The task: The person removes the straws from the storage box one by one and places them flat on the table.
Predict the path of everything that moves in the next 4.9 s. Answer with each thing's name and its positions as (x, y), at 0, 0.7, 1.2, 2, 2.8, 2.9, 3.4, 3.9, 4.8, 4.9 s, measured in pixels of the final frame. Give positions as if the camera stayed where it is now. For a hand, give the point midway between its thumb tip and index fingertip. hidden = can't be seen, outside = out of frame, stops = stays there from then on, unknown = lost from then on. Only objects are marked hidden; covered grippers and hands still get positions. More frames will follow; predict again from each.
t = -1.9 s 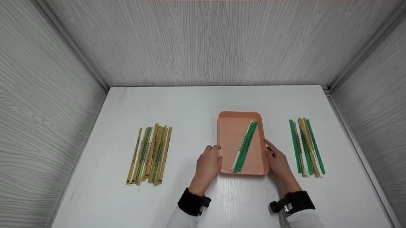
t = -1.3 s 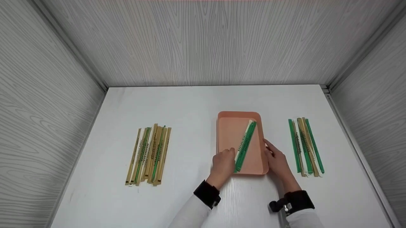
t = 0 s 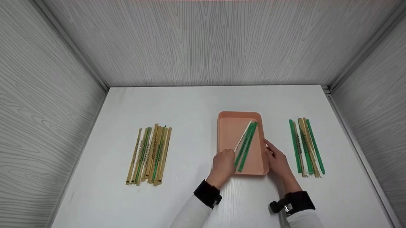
white paper-wrapped straw: (238, 146) (211, 134) (170, 149) (155, 151) (154, 156) stops
left hand: (228, 159) (201, 148) (163, 159) (167, 154) (230, 150) (233, 152) (235, 163) (230, 160) stops

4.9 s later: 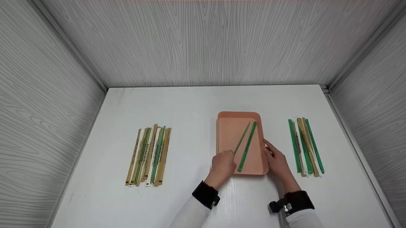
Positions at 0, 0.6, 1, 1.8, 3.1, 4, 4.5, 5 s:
green wrapped straw: (238, 146) (224, 132) (191, 132) (152, 147) (151, 155) stops
left hand: (228, 160) (214, 148) (182, 146) (146, 163) (201, 140) (241, 156) stops

